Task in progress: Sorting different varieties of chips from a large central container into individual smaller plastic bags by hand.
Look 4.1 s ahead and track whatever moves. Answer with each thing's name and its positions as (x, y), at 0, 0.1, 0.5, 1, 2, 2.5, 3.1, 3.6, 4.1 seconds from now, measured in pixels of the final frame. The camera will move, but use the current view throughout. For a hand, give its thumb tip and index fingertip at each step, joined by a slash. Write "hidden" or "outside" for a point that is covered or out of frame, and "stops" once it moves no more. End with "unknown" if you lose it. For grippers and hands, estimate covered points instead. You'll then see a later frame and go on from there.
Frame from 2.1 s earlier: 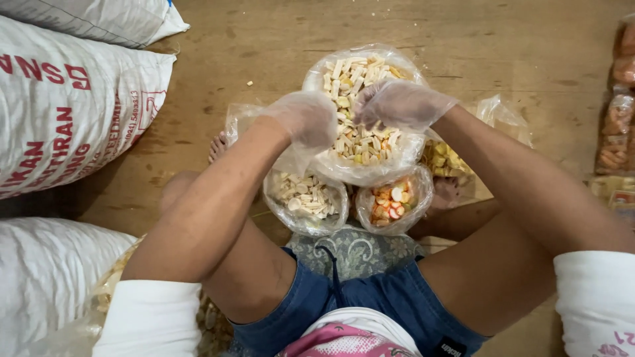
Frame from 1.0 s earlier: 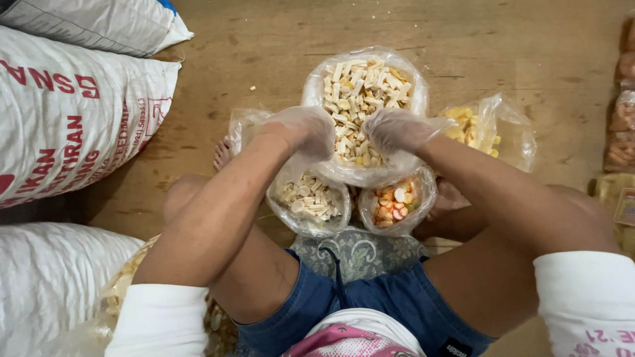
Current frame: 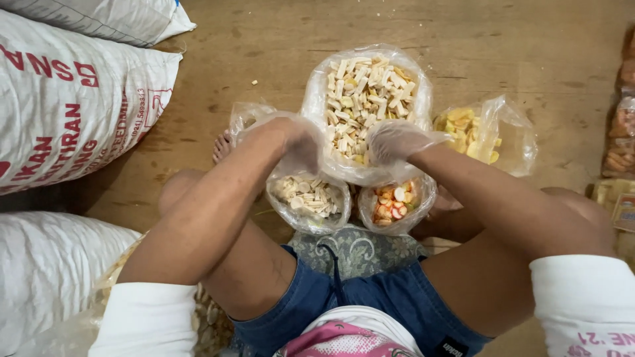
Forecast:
round orange-white chip: hidden hidden hidden (342, 137) (344, 128) (390, 179) hidden hidden hidden
left hand: (284, 164)/(305, 168) (312, 187)/(302, 166) (320, 172)/(308, 151) (320, 155)/(311, 142) (334, 144)/(324, 142) (315, 141)/(317, 101) (333, 139)/(330, 138) (355, 160)/(351, 156) (331, 145)/(329, 152)
right hand: (385, 148)/(376, 150) (387, 146)/(381, 147) (377, 143)/(380, 143) (349, 137)/(346, 135) (332, 131)/(328, 118) (397, 172)/(378, 172) (383, 158)/(382, 147) (365, 167)/(374, 164) (378, 159)/(371, 143)

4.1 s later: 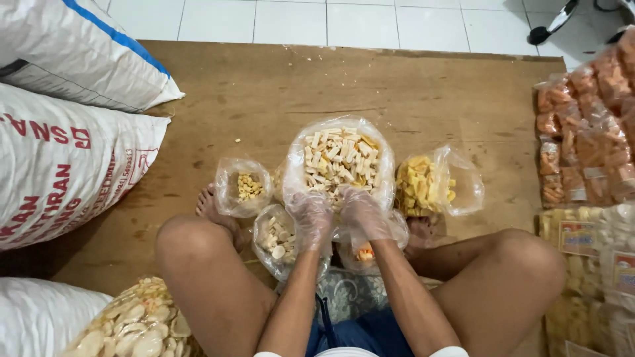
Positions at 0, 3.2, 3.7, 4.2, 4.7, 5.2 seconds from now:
left hand: (298, 198)/(297, 205) (336, 202)/(325, 201) (319, 211)/(311, 212) (291, 226)/(296, 224) (288, 222)/(287, 224) (310, 213)/(295, 223)
right hand: (341, 209)/(334, 195) (323, 193)/(323, 190) (329, 188)/(329, 186) (334, 200)/(333, 199) (334, 205)/(332, 198) (335, 206)/(330, 198)

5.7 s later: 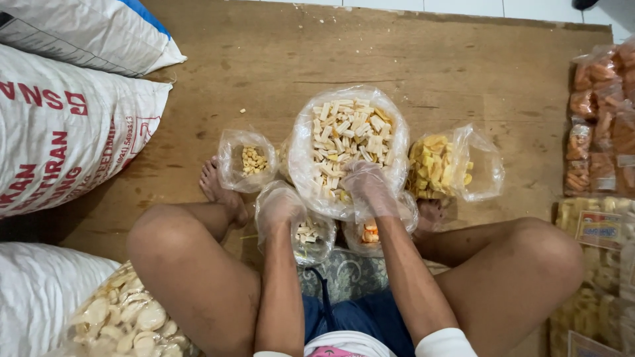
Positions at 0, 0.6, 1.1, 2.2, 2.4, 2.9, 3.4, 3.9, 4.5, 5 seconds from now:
left hand: (298, 206)/(293, 209) (317, 175)/(317, 174) (299, 201)/(290, 206) (236, 143)/(275, 109) (293, 90)/(295, 102) (282, 170)/(272, 165) (283, 166)/(277, 161) (299, 153)/(294, 151) (319, 162)/(315, 166) (325, 178)/(326, 161)
right hand: (342, 186)/(339, 176) (324, 180)/(321, 170) (324, 185)/(320, 169) (365, 117)/(358, 100) (383, 115)/(369, 94) (379, 169)/(375, 167) (369, 174)/(377, 179) (397, 164)/(395, 165) (493, 159)/(502, 165) (483, 159)/(474, 167)

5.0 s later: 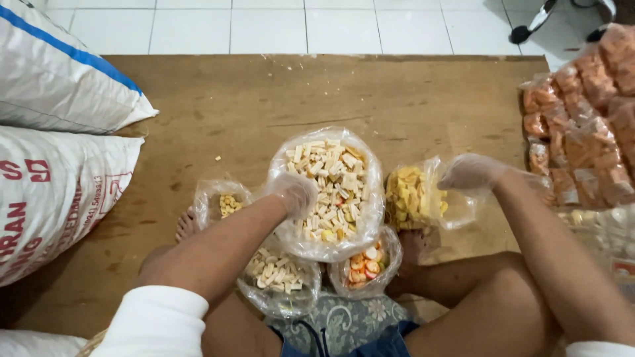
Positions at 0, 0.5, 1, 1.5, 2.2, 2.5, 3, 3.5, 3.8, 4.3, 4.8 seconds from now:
left hand: (304, 212)/(304, 195) (305, 210)/(304, 204) (351, 211)/(340, 213) (297, 207)/(296, 200) (284, 203)/(279, 198) (284, 193)/(281, 189) (271, 194)/(274, 185) (259, 197)/(261, 198) (262, 196)/(261, 191) (255, 202)/(258, 203) (259, 202)/(261, 200)
right hand: (453, 180)/(446, 188) (404, 188)/(408, 187) (368, 207)/(363, 210) (426, 181)/(428, 180) (448, 187)/(449, 182) (370, 190)/(374, 183) (352, 181)/(347, 178) (341, 182)/(349, 182) (345, 180)/(352, 184) (340, 187)/(361, 184) (338, 182)/(333, 188)

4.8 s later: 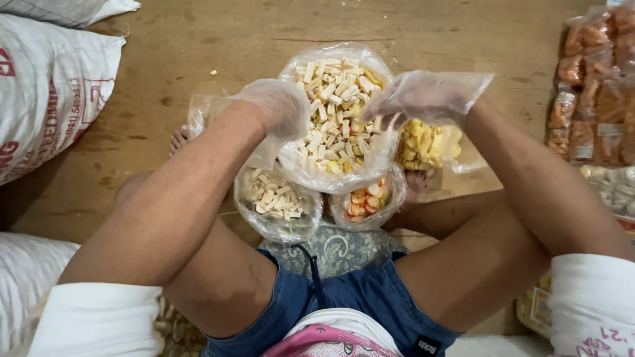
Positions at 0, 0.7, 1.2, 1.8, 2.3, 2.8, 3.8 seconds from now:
yellow chip: hidden hidden hidden hidden (399, 111) (454, 153) hidden
left hand: (281, 128)/(282, 127) (293, 131)/(288, 133) (293, 136)/(290, 139) (280, 134)/(281, 140) (288, 134)/(289, 135) (291, 135)/(290, 134) (288, 137)/(284, 138)
right hand: (371, 111)/(363, 119) (477, 125)/(474, 134) (381, 117)/(382, 123) (386, 94)/(388, 98) (415, 115)/(405, 113) (488, 135)/(475, 131) (375, 116)/(362, 115)

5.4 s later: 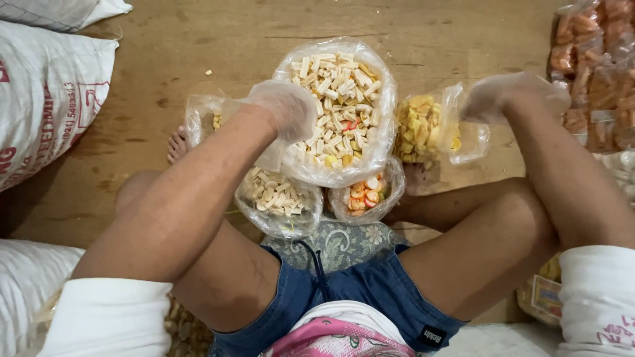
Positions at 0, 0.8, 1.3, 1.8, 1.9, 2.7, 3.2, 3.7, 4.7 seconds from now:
round yellow chip: hidden hidden hidden hidden hidden (344, 90) (355, 83) (416, 87) hidden
left hand: (286, 129)/(285, 132) (289, 134)/(287, 135) (291, 134)/(288, 133) (300, 129)/(297, 131) (302, 122)/(297, 127) (339, 98)/(327, 96) (338, 77)/(326, 96) (319, 91)/(318, 103) (301, 121)/(298, 115)
right hand: (462, 116)/(485, 111) (365, 113)/(370, 118) (375, 107)/(374, 109) (380, 105)/(379, 110) (374, 104)/(372, 115) (342, 104)/(338, 93) (368, 94)/(357, 89) (433, 92)/(422, 79) (395, 99)/(386, 95)

